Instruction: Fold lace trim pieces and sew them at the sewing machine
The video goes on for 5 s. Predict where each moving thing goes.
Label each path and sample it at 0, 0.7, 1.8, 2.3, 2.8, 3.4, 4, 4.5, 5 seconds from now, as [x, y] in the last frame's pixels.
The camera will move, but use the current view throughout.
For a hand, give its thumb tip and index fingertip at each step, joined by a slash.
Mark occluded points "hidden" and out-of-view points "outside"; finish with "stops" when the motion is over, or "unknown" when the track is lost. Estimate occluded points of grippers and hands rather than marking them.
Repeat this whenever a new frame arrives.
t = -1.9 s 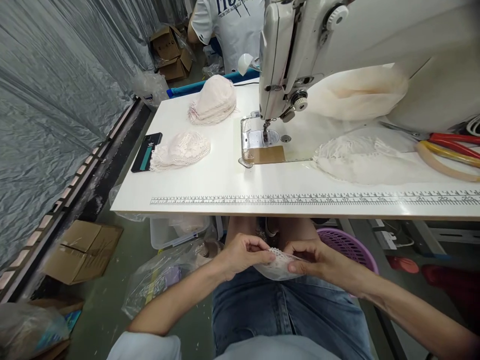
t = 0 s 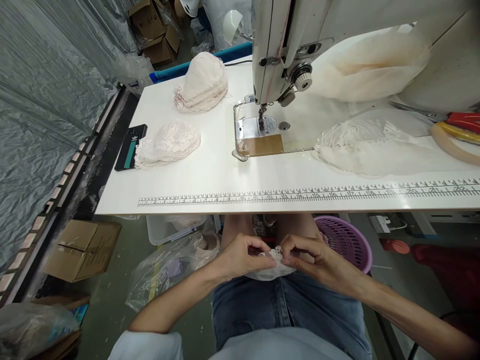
sheer white lace cup piece: [273, 265] [273, 266] [277, 258] [279, 258] [273, 252] [278, 257] [277, 256] [280, 265] [276, 261]
left hand: [281, 265]/[275, 262] [279, 266]/[278, 262] [278, 251]/[275, 254] [270, 244]/[264, 246] [259, 227]/[253, 230] [259, 231]/[254, 230] [260, 233]/[255, 234] [277, 245]/[270, 250] [278, 255]/[274, 251]
right hand: [284, 257]/[289, 266] [280, 252]/[287, 260] [273, 253]/[282, 258] [298, 269]/[300, 273] [309, 264]/[297, 264] [310, 269]/[297, 265] [299, 267]/[298, 273] [297, 275]/[297, 277] [280, 259]/[291, 265]

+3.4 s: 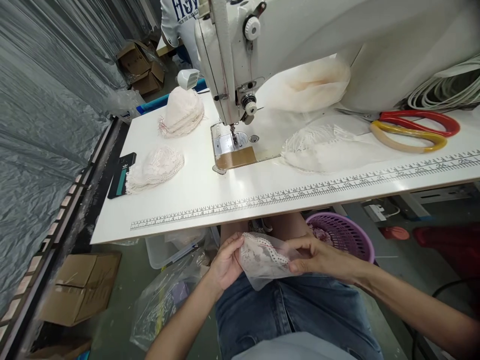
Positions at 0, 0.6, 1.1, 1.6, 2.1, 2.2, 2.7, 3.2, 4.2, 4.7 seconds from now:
sheer white lace cup piece: [263, 260] [263, 259] [266, 267] [262, 264] [222, 229] [217, 196] [225, 172] [227, 156] [223, 137] [205, 147]
left hand: [244, 238]/[242, 238] [245, 240]/[243, 241] [260, 249]/[258, 255] [262, 258]/[261, 255] [230, 193]/[229, 199] [228, 168]/[225, 174] [234, 150]/[232, 152] [228, 149]/[229, 154] [225, 146]/[231, 153] [213, 150]/[222, 144]
right hand: [289, 266]/[281, 265] [280, 267]/[282, 273] [279, 274]/[283, 277] [263, 262]/[276, 266] [237, 201]/[252, 212] [240, 173]/[248, 182] [250, 151]/[234, 157] [249, 149]/[235, 152] [244, 152]/[233, 148] [241, 153]/[234, 149]

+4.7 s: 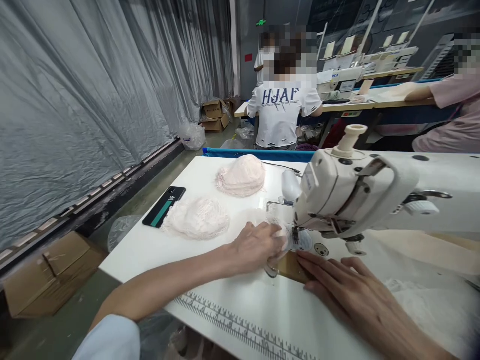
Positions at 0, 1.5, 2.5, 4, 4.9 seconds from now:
sheer white lace cup piece: [259, 228] outside outside [267, 250] [256, 233]
left hand: [268, 239]/[280, 236] outside outside unknown
right hand: [313, 279]/[299, 259] outside outside [327, 277]/[297, 268] [328, 274]/[302, 263]

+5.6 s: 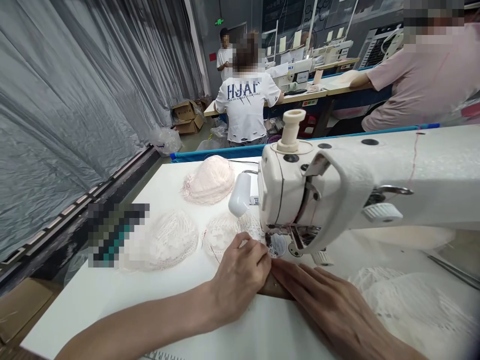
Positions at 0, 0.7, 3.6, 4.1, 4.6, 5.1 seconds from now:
sheer white lace cup piece: [229, 234] [233, 230] [240, 279] [272, 303] [360, 321] [424, 319]
sheer white lace cup piece: [409, 310] [409, 310] [409, 310] [368, 267] [333, 300] [290, 340]

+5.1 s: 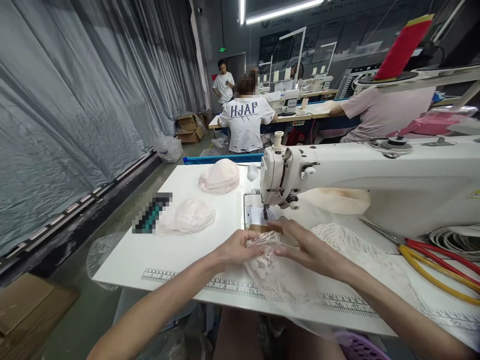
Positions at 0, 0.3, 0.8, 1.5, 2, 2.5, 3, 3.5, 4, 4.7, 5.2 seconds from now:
sheer white lace cup piece: [281, 270] [278, 277] [278, 269] [274, 272] [275, 270] [270, 243] [271, 237] [272, 236] [274, 238] [273, 238] [270, 234]
left hand: [275, 248]/[275, 247] [270, 257]/[265, 259] [277, 235]/[266, 238] [261, 231]/[266, 232] [260, 230]/[264, 231] [258, 211]/[255, 215] [263, 229]/[264, 232] [260, 223]/[263, 229] [261, 227]/[264, 232] [261, 230]/[264, 236] [265, 230]/[266, 235]
right hand: [275, 246]/[269, 225] [276, 243]/[280, 251] [276, 227]/[285, 241] [277, 229]/[281, 236] [287, 230]/[276, 233] [285, 218]/[271, 213] [280, 230]/[276, 233] [277, 230]/[273, 228] [281, 234]/[275, 240] [282, 236]/[270, 239] [282, 233]/[270, 237]

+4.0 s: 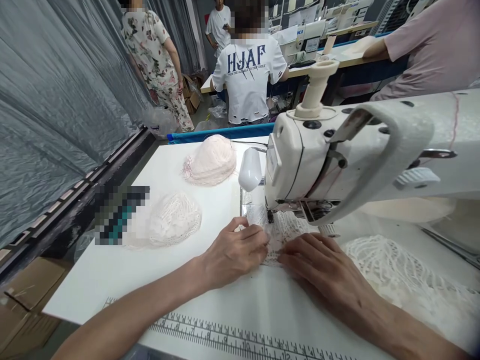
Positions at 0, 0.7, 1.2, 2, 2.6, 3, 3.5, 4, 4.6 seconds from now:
sheer white lace cup piece: [277, 232] [276, 232] [275, 230] [276, 230] [272, 221] [272, 219] [273, 220] [270, 217] [225, 264]
left hand: [261, 245]/[266, 251] [261, 248]/[265, 256] [266, 250]/[269, 254] [265, 249]/[273, 250] [273, 244]/[274, 232] [271, 238]/[270, 229] [266, 240]/[270, 241] [256, 222]/[266, 222] [208, 308]/[227, 309]
right hand: [293, 260]/[282, 265] [294, 266]/[274, 266] [295, 263]/[275, 262] [295, 261]/[277, 259] [280, 270]/[279, 226] [280, 270]/[277, 226] [285, 278]/[281, 248] [291, 253]/[282, 237] [304, 247]/[314, 227]

